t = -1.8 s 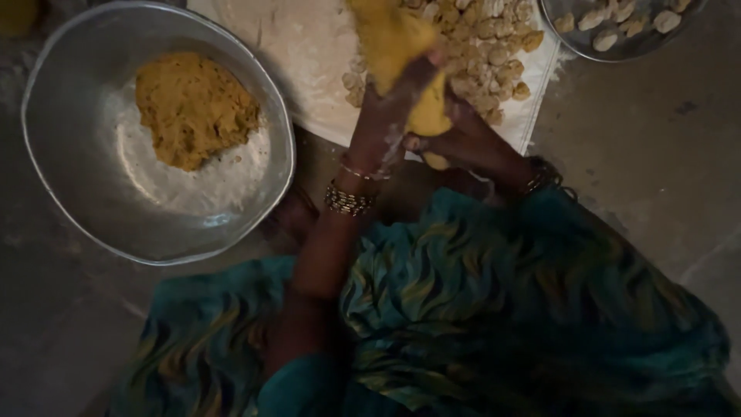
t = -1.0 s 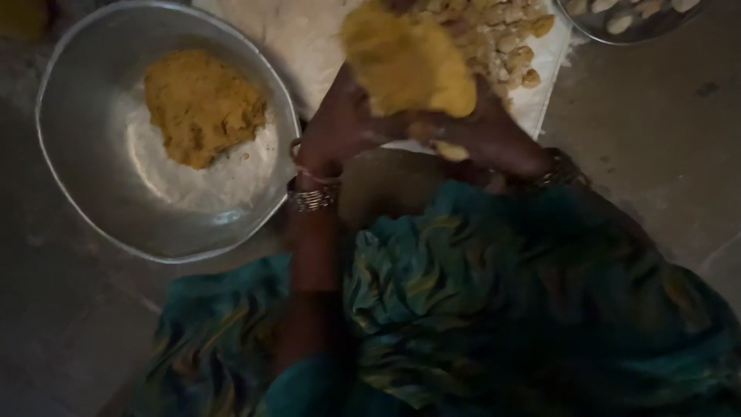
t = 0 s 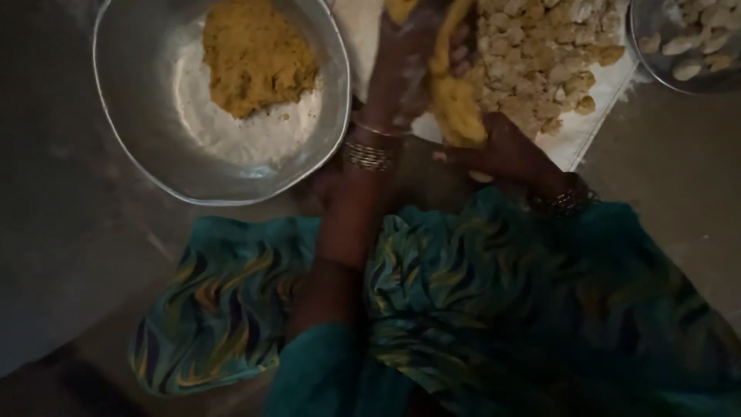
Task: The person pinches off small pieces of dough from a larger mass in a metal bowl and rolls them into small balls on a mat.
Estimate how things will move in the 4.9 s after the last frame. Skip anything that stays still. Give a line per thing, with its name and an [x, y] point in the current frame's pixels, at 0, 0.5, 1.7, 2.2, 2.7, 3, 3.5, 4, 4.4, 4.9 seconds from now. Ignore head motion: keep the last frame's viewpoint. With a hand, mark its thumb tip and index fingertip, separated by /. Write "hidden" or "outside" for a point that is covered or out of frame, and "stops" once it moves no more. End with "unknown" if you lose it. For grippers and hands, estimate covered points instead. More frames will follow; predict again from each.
hand-sized portion of yellow dough: [449, 70] [453, 64] [407, 72] [407, 70] [433, 79] [526, 50] [479, 72] [438, 78] [410, 91] [374, 10]
left hand: [442, 16]/[453, 1] [429, 25]/outside [311, 4]/outside [283, 4]/outside outside [499, 59]/[517, 38] [469, 31]/[486, 30] [377, 7]/outside [338, 21]/[344, 6] outside
right hand: [447, 155]/[444, 136] [465, 138]/[451, 108] [453, 146]/[450, 113] [457, 151]/[461, 93] [514, 117]/[495, 101] [654, 51]/[576, 31] [469, 121]/[470, 121] [449, 141]/[454, 138] [437, 156]/[442, 144] [443, 160]/[441, 121]

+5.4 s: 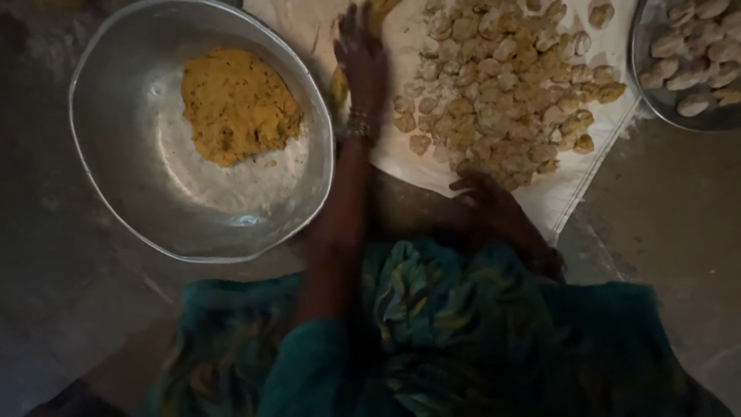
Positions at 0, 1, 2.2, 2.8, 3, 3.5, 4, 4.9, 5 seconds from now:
hand-sized portion of yellow dough: [361, 41] hidden hidden [439, 105] [428, 99] [436, 109] [442, 145] [471, 142] [477, 133]
left hand: [376, 34]/[369, 6] [409, 30]/outside [395, 63]/[368, 45] [452, 134]/[448, 101] [446, 147]/[447, 104] [442, 124]/[447, 109] [404, 80]/[417, 70] [447, 73]/[427, 58] [464, 81]/[443, 59]
right hand: [465, 202]/[460, 176] [472, 198]/[468, 180] [476, 200]/[470, 182] [450, 140]/[463, 123] [440, 137]/[452, 136] [443, 139]/[443, 147] [461, 201]/[469, 186] [507, 198]/[518, 182] [509, 198]/[519, 182]

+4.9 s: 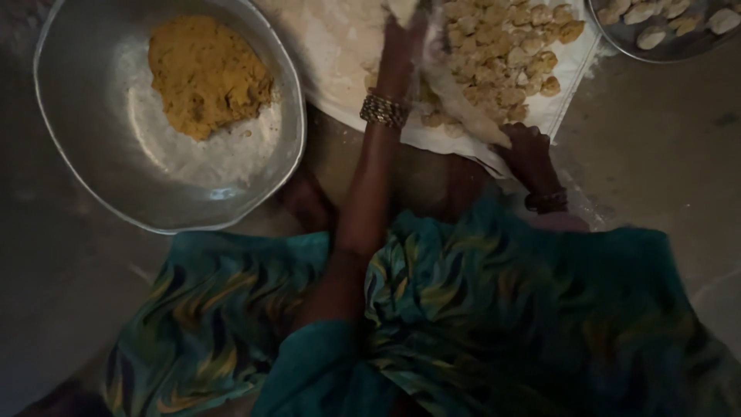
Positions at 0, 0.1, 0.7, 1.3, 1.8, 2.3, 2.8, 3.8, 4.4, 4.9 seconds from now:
hand-sized portion of yellow dough: [452, 93] [457, 82] [518, 85] [509, 96] [483, 82] [507, 100] [502, 108] [498, 106] [475, 97] [494, 110]
left hand: [421, 18]/[401, 4] [439, 25]/[418, 4] [504, 91]/[499, 56] [497, 115]/[487, 79] [492, 108]/[476, 57] [491, 116]/[484, 70] [493, 126]/[479, 84] [489, 122]/[484, 81] [480, 113]/[471, 73] [485, 108]/[481, 79]
right hand: [491, 148]/[502, 131] [493, 148]/[503, 131] [511, 115]/[537, 90] [513, 113]/[529, 96] [533, 97]/[552, 79] [495, 118]/[523, 88] [512, 120]/[522, 104] [489, 118]/[514, 96] [532, 108]/[549, 90] [488, 122]/[513, 87]

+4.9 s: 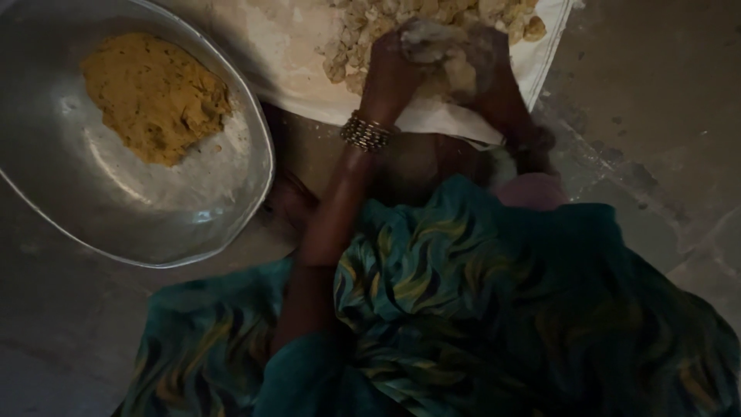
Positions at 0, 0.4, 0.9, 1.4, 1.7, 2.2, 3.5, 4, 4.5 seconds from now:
hand-sized portion of yellow dough: [456, 67] [459, 67] [496, 79] [455, 64] [455, 68] [496, 75] [486, 102] [459, 73] [451, 66]
left hand: [446, 68]/[434, 35] [454, 82]/[439, 37] [457, 82]/[448, 22] [455, 77]/[445, 30] [448, 82]/[438, 42] [455, 82]/[448, 27] [470, 90]/[474, 44] [454, 88]/[437, 43] [453, 87]/[435, 39]
right hand: [453, 83]/[473, 35] [457, 79]/[472, 59] [529, 44]/[530, 13] [453, 77]/[466, 51] [458, 77]/[468, 57] [525, 44]/[518, 27] [510, 43]/[487, 24] [456, 83]/[472, 56] [483, 78]/[477, 60]

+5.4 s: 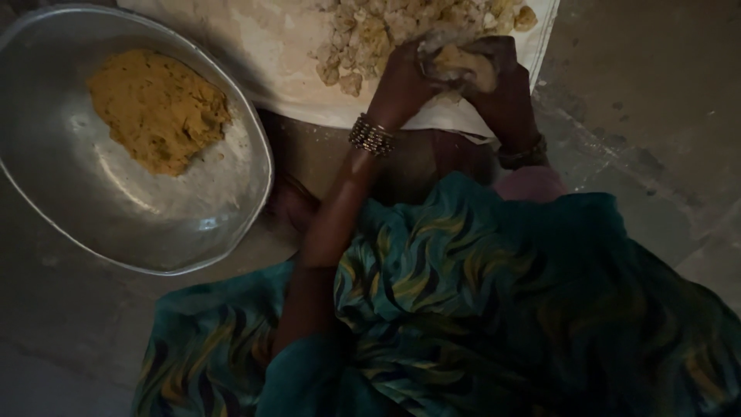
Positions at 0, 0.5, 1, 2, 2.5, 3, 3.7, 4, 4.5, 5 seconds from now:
hand-sized portion of yellow dough: [465, 65] [428, 53] [477, 68] [446, 65] [496, 80] [471, 67] [466, 69] [531, 67] [482, 59] [469, 66]
left hand: [461, 80]/[443, 33] [449, 76]/[426, 21] [464, 82]/[451, 37] [445, 76]/[445, 44] [459, 93]/[454, 36] [476, 90]/[461, 30] [462, 89]/[442, 36] [453, 78]/[442, 21] [475, 84]/[460, 21] [471, 84]/[454, 37]
right hand: [458, 79]/[471, 49] [495, 58]/[505, 48] [469, 81]/[488, 40] [475, 78]/[470, 62] [489, 71]/[499, 32] [460, 83]/[500, 32] [524, 63]/[532, 47] [564, 52]/[561, 26] [473, 75]/[496, 44] [496, 81]/[494, 64]

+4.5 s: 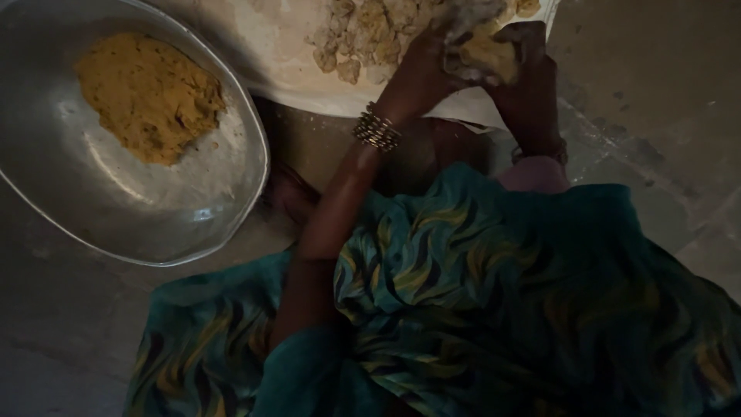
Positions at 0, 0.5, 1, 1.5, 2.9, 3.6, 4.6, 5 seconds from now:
hand-sized portion of yellow dough: [486, 53] [473, 60] [517, 70] [486, 62] [480, 53] [447, 55] hidden hidden
left hand: [477, 79]/[465, 14] [474, 78]/[459, 30] [480, 90]/[479, 26] [486, 79]/[475, 23] [477, 76]/[466, 18] [458, 78]/[445, 22] [160, 127]/[142, 127] [193, 114]/[151, 103]
right hand: [477, 70]/[501, 38] [499, 76]/[498, 59] [511, 63]/[519, 42] [486, 75]/[503, 49] [497, 69]/[506, 45] [562, 35]/[562, 33] [303, 112]/[291, 84] [205, 131]/[181, 110]

